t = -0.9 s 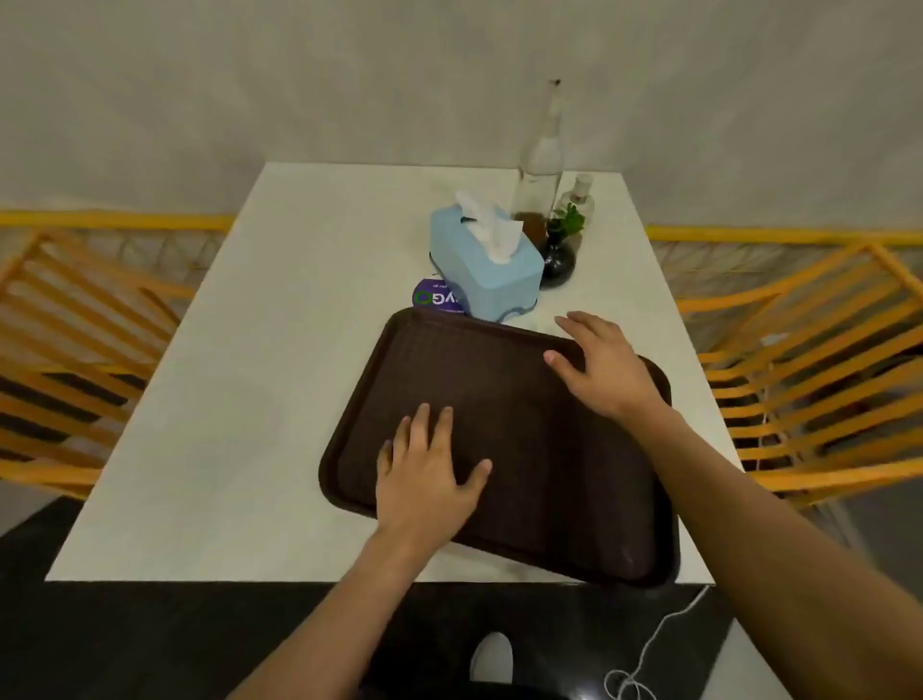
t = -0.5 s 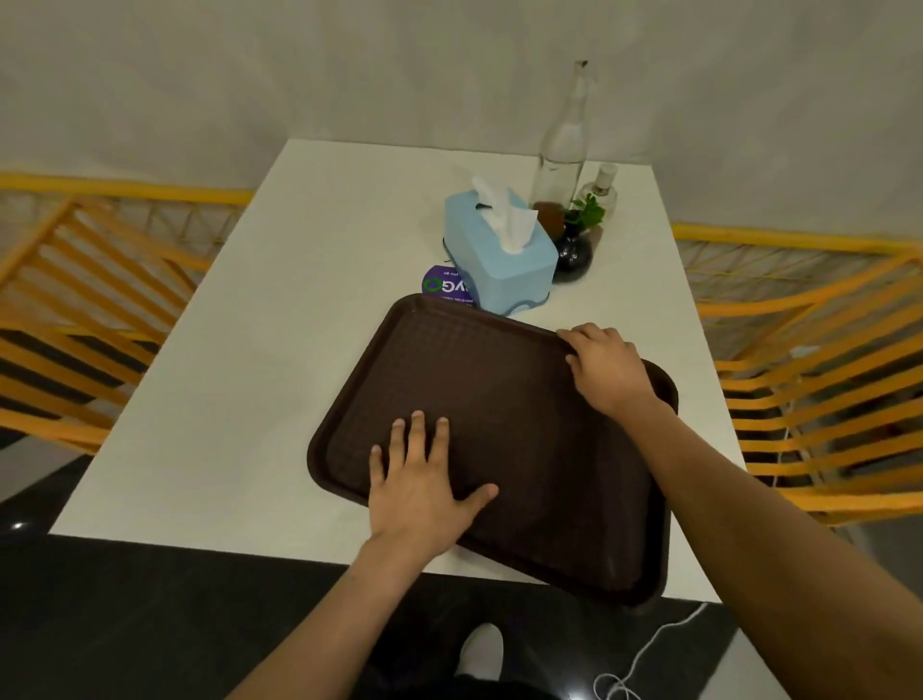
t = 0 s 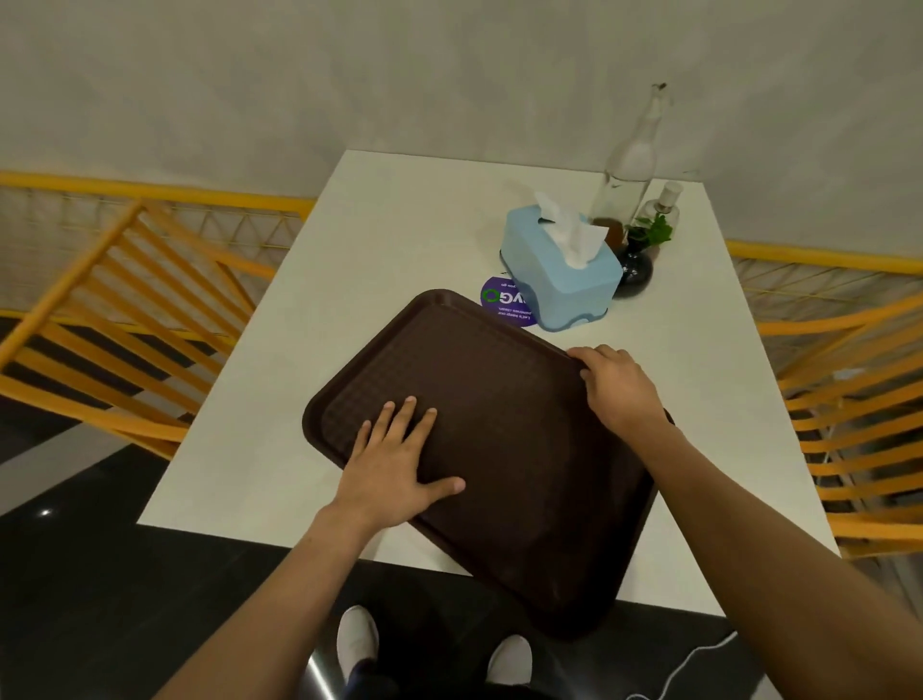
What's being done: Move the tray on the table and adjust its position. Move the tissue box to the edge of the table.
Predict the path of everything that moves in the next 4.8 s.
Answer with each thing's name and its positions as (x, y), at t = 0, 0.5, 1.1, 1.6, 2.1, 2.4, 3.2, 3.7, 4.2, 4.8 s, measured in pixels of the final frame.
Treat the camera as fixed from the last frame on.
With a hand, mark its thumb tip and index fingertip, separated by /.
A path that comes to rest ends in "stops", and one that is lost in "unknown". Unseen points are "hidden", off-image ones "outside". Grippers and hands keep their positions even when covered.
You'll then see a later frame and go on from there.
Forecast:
dark brown plastic tray: (490, 445) (415, 410) (399, 383) (393, 362) (380, 333) (370, 329) (374, 334) (372, 326) stops
left hand: (463, 476)/(431, 403) (353, 425)/(336, 382) (308, 380)/(300, 338) (284, 336)/(284, 312) (276, 300)/(276, 287) (265, 295)/(267, 280) (265, 300)/(269, 284) (284, 296)/(285, 276) (494, 240)/(477, 199) (530, 263)/(522, 211)
right hand: (588, 368)/(574, 349) (526, 372)/(523, 350) (493, 369)/(501, 341) (477, 345)/(487, 320) (457, 322)/(472, 297) (444, 321)/(460, 295) (445, 323)/(462, 298) (452, 309)/(473, 300) (541, 263)/(625, 242) (544, 293)/(610, 267)

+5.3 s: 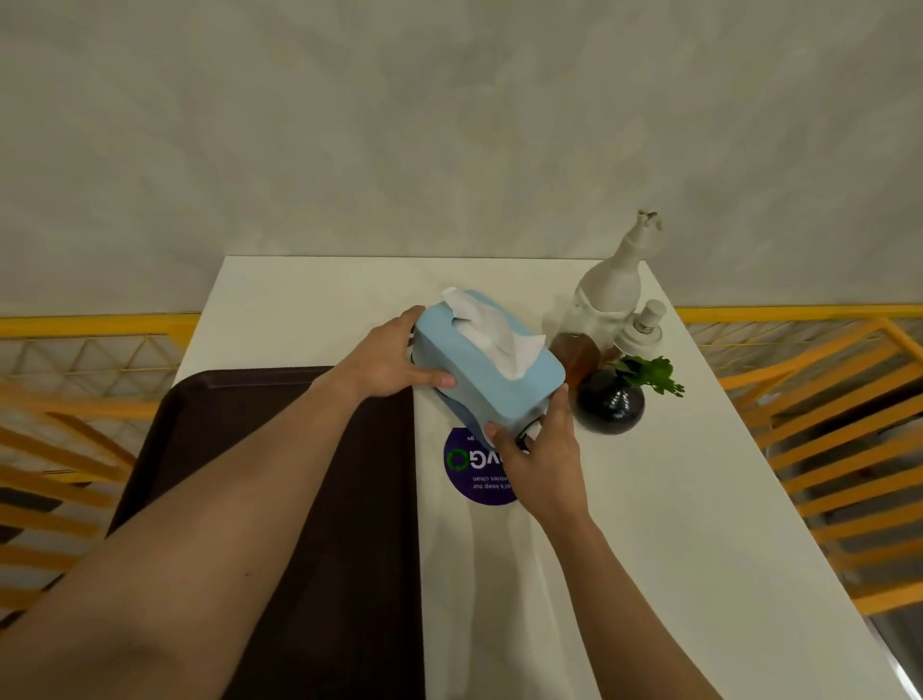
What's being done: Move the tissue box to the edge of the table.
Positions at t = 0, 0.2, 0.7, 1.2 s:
light blue tissue box: (486, 367) (464, 340) (360, 310) (276, 278)
left hand: (457, 380)/(442, 321) (437, 350)/(415, 302) (327, 313)/(296, 284) (228, 292)/(212, 267)
right hand: (489, 425)/(548, 375) (479, 392)/(521, 343) (384, 326)/(410, 284) (306, 286)/(328, 251)

